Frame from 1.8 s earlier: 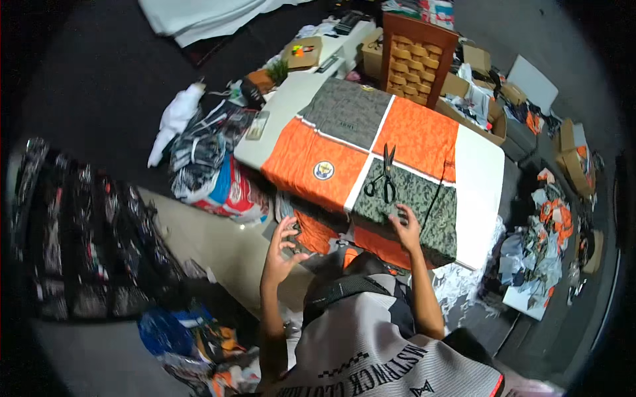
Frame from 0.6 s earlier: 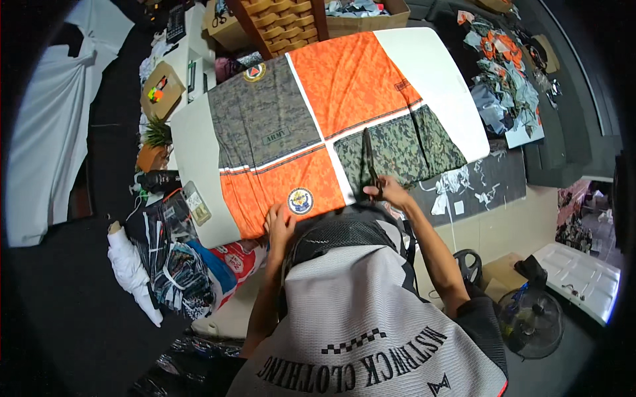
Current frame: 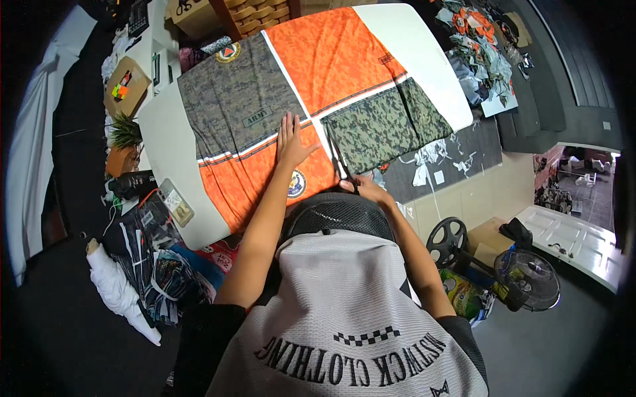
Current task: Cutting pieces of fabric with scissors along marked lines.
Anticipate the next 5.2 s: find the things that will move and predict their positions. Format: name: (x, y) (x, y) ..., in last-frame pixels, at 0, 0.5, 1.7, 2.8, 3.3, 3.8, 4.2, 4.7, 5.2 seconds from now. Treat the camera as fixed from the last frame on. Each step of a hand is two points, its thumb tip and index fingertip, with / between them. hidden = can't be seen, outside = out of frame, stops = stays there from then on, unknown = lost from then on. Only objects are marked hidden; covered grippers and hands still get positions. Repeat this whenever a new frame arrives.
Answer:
black-handled scissors: (342, 163) (337, 157) (339, 157) (356, 114) (351, 105) (355, 105) (356, 101) stops
right hand: (342, 183)/(349, 193) (340, 173)/(350, 184) (339, 173)/(348, 184) (372, 119)/(388, 120) (368, 106)/(380, 106) (370, 104)/(383, 105) (371, 102)/(380, 100) stops

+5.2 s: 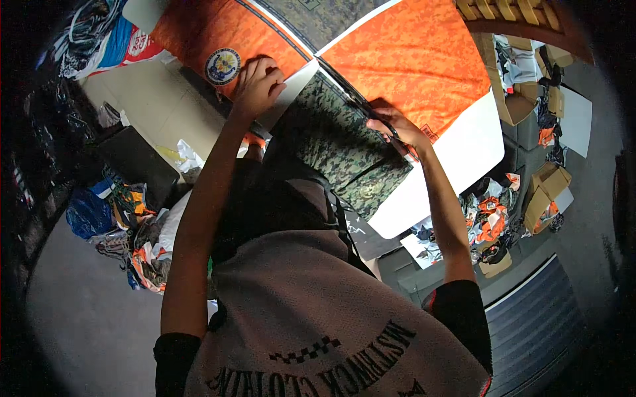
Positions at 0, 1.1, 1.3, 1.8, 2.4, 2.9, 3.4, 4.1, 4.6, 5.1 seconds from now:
black-handled scissors: (360, 103) (356, 111) (354, 128) (354, 154) (368, 152) (432, 102) (357, 133) (250, 119) (254, 112) (255, 110)
orange and camouflage printed fabric: (316, 57) (316, 57) (316, 60) (303, 74) (284, 93) (277, 91) (288, 81) stops
right hand: (368, 124)/(378, 131) (364, 138)/(366, 147) (347, 156)/(356, 157) (328, 163)/(354, 172) (335, 156)/(354, 166) (403, 101)/(420, 115) (318, 133)/(324, 141) (217, 136)/(217, 146) (220, 125)/(222, 136) (220, 122)/(223, 135)

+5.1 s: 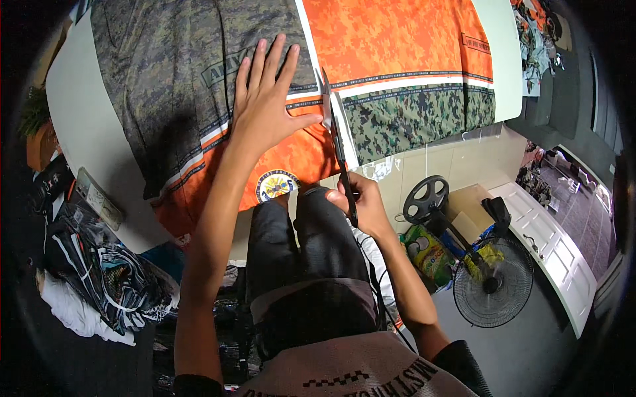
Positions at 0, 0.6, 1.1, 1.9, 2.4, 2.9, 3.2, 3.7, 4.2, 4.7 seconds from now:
black-handled scissors: (338, 147) (339, 147) (340, 148) (337, 134) (338, 131) (335, 129) (334, 129) (331, 109) (329, 105) (326, 97)
right hand: (327, 195)/(343, 198) (327, 195)/(343, 200) (329, 196)/(345, 202) (329, 180)/(342, 186) (332, 174)/(342, 181) (327, 175)/(341, 183) (324, 175)/(338, 183) (319, 152)/(332, 164) (316, 150)/(330, 163) (316, 140)/(325, 159)

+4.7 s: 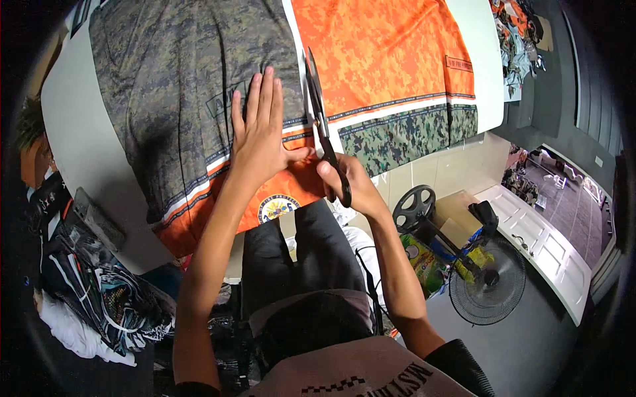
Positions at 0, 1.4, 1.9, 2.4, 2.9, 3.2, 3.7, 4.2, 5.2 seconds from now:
black-handled scissors: (323, 127) (316, 92) (313, 89) (313, 90) (308, 75) (307, 68) (307, 70) (301, 51) (300, 50)
orange and camouflage printed fabric: (312, 121) (307, 105) (307, 105) (307, 105) hidden hidden hidden hidden hidden
left hand: (302, 146)/(279, 79) (279, 53)/outside unknown
right hand: (315, 168)/(323, 184) (308, 133)/(316, 145) (302, 130)/(315, 148) (306, 132)/(312, 144) (298, 115)/(308, 133) (296, 106)/(311, 127) (296, 108)/(312, 126) (290, 83)/(308, 111) (286, 81)/(305, 108)

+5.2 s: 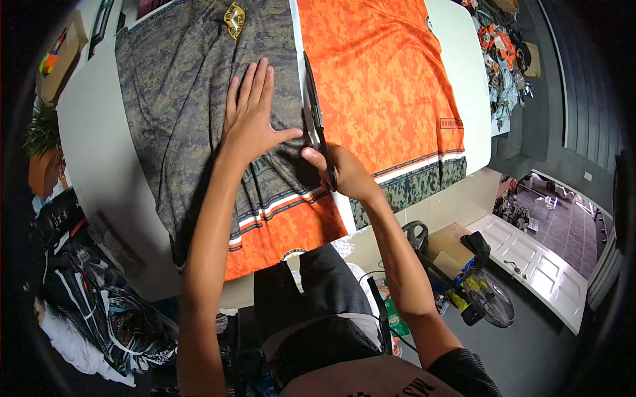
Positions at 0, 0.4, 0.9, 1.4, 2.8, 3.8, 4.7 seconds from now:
black-handled scissors: (319, 121) (315, 109) (316, 101) (308, 108) (313, 107) (308, 112) (308, 112)
orange and camouflage printed fabric: hidden (317, 165) (317, 165) (320, 161) (314, 121) stops
right hand: (307, 152)/(321, 172) (307, 139)/(318, 167) (304, 130)/(308, 153) (296, 129)/(299, 155) (311, 141)/(313, 147) (302, 147)/(308, 146) (300, 147)/(304, 150)

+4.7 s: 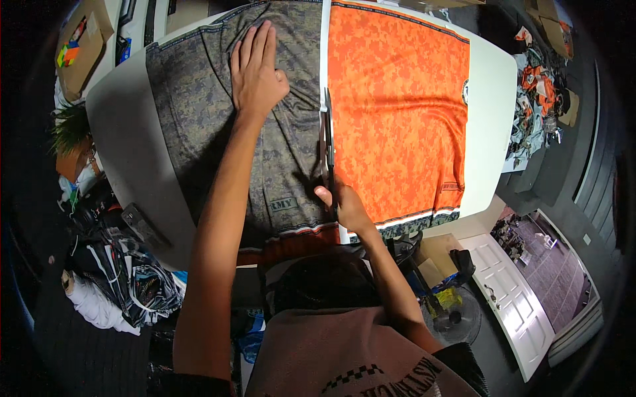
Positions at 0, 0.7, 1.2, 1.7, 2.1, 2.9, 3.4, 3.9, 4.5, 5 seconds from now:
black-handled scissors: (330, 155) (331, 156) (331, 140) (330, 138) (329, 136) (327, 134) (326, 133) stops
right hand: (316, 191)/(320, 184) (318, 190)/(323, 185) (318, 177)/(324, 179) (317, 175)/(323, 179) (317, 172)/(321, 176) (312, 171)/(319, 164) (311, 170)/(319, 165) (311, 169)/(318, 173) (311, 167)/(316, 168) (311, 165)/(316, 166)

